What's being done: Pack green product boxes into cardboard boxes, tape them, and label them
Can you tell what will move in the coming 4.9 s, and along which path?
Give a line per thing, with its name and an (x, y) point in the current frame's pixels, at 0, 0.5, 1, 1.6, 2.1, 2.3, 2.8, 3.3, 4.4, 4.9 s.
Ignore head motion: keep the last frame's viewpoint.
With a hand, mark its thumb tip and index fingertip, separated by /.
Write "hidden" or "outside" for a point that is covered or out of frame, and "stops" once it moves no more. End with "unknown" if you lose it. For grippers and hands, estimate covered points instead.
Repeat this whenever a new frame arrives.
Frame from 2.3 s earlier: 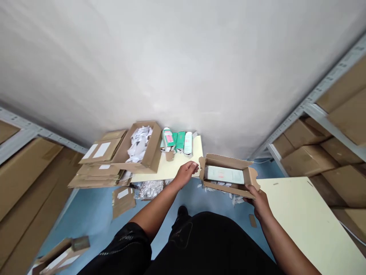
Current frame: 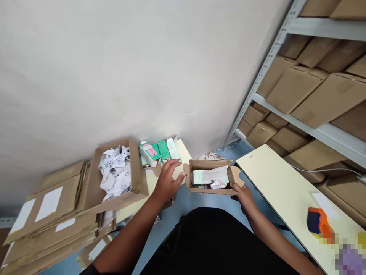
small cardboard box: (210, 177) (259, 179) (282, 180) stops
orange and blue tape dispenser: (319, 224) (319, 224) (319, 224) (319, 224) (319, 224) (319, 224) (312, 215) (321, 216) (300, 181) (299, 178)
left hand: (184, 173)/(183, 164) (241, 173)/(241, 168) (268, 167)/(268, 166) (270, 175)/(276, 164) (277, 167)/(282, 155) (282, 165)/(288, 161) (276, 169)/(282, 168) (278, 170)/(284, 172) (292, 169)/(290, 171) (280, 162)/(280, 165)
right hand: (231, 183)/(231, 186) (287, 189)/(279, 188) (306, 196)/(298, 196) (304, 196)/(303, 193) (297, 191)/(298, 193) (297, 191)/(301, 194) (307, 212)/(310, 215) (323, 218)/(318, 221) (304, 178)/(307, 188) (300, 175)/(304, 186)

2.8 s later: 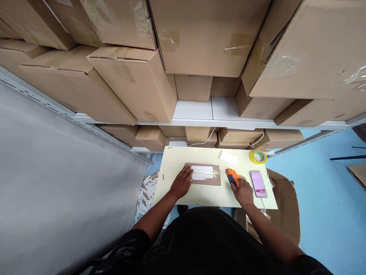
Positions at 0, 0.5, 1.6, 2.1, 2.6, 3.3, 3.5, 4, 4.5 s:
orange and blue tape dispenser: (234, 179) (238, 177) (210, 175) (207, 174) (209, 174) (208, 174) (207, 174) (221, 174) (238, 178)
left hand: (191, 179)/(194, 170) (193, 178)/(198, 172) (198, 170)/(199, 172) (188, 170)/(191, 171) (176, 171)/(179, 170) (193, 179)/(193, 165) (199, 181)/(196, 164) (198, 180)/(194, 164) (196, 180)/(193, 164)
right hand: (231, 183)/(234, 180) (239, 182)/(239, 185) (209, 174)/(217, 178) (206, 174)/(215, 178) (206, 173)/(214, 176) (205, 172)/(213, 174) (203, 172)/(211, 175) (218, 174)/(226, 175) (234, 178)/(242, 180)

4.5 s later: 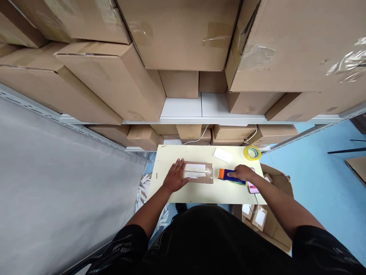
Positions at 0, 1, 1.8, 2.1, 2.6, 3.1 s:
orange and blue tape dispenser: (231, 176) (229, 177) (229, 178) (228, 177) (229, 176) (224, 189)
left hand: (190, 178)/(186, 162) (185, 173)/(183, 160) (183, 186)/(181, 175) (172, 188)/(172, 180) (201, 190)/(203, 185) (218, 170)/(217, 174)
right hand: (227, 175)/(236, 177) (225, 180)/(230, 182) (213, 184)/(213, 173) (224, 183)/(227, 178) (229, 180)/(230, 181) (228, 190)/(225, 191)

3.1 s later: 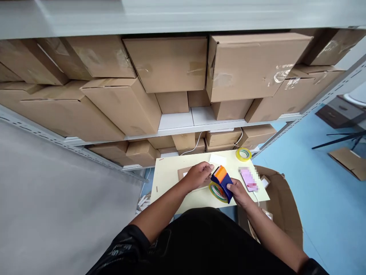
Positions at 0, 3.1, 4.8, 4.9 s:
orange and blue tape dispenser: (221, 184) (210, 182) (205, 191) (207, 189)
left hand: (213, 165)/(213, 171) (195, 201)/(197, 180) (200, 176)/(187, 165) (198, 179)/(186, 168)
right hand: (225, 184)/(223, 187) (209, 172)/(207, 180) (209, 184)/(202, 189) (209, 181)/(202, 186)

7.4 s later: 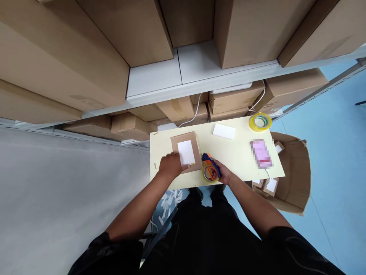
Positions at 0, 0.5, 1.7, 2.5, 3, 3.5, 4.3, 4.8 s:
small cardboard box: (186, 152) (186, 152) (189, 158) stops
orange and blue tape dispenser: (210, 168) (214, 171) (230, 163) stops
left hand: (190, 164)/(179, 154) (194, 161)/(195, 144) (195, 156)/(189, 143) (176, 158)/(179, 153) (180, 166)/(178, 155) (182, 164)/(179, 153) (210, 142)/(211, 141) (232, 138)/(229, 135)
right hand: (212, 159)/(207, 165) (215, 161)/(212, 168) (227, 168)/(228, 168) (206, 154)/(210, 151) (208, 162)/(214, 153) (209, 160)/(214, 153) (230, 153)/(229, 156) (241, 156)/(238, 160)

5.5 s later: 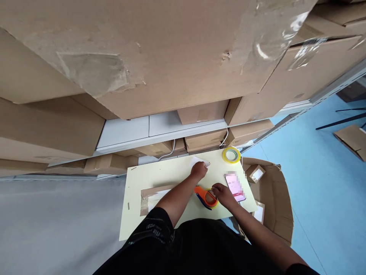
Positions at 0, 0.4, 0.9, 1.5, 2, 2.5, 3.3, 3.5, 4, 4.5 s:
white label: (198, 162) (199, 164) (185, 163) (176, 166) (149, 180) (126, 221) (151, 229) (152, 232) (137, 245) (115, 270)
white label: hidden hidden (201, 161) (199, 163) (198, 169) (198, 169) (198, 169) (198, 169) (198, 169) hidden
left hand: (207, 168)/(207, 169) (191, 161)/(192, 165) (182, 166)/(180, 169) (171, 169)/(170, 174) (164, 190)/(165, 191) (117, 214)/(125, 212) (133, 222)/(140, 218) (134, 223)/(141, 219) (125, 236)/(134, 230) (95, 270)/(117, 250)
right hand: (213, 188)/(211, 190) (208, 179)/(206, 181) (197, 168)/(195, 158) (198, 168)/(196, 156) (157, 191)/(159, 180) (149, 213)/(155, 204) (171, 219)/(174, 209) (173, 218)/(177, 208) (162, 227)/(169, 212) (152, 234)/(165, 214)

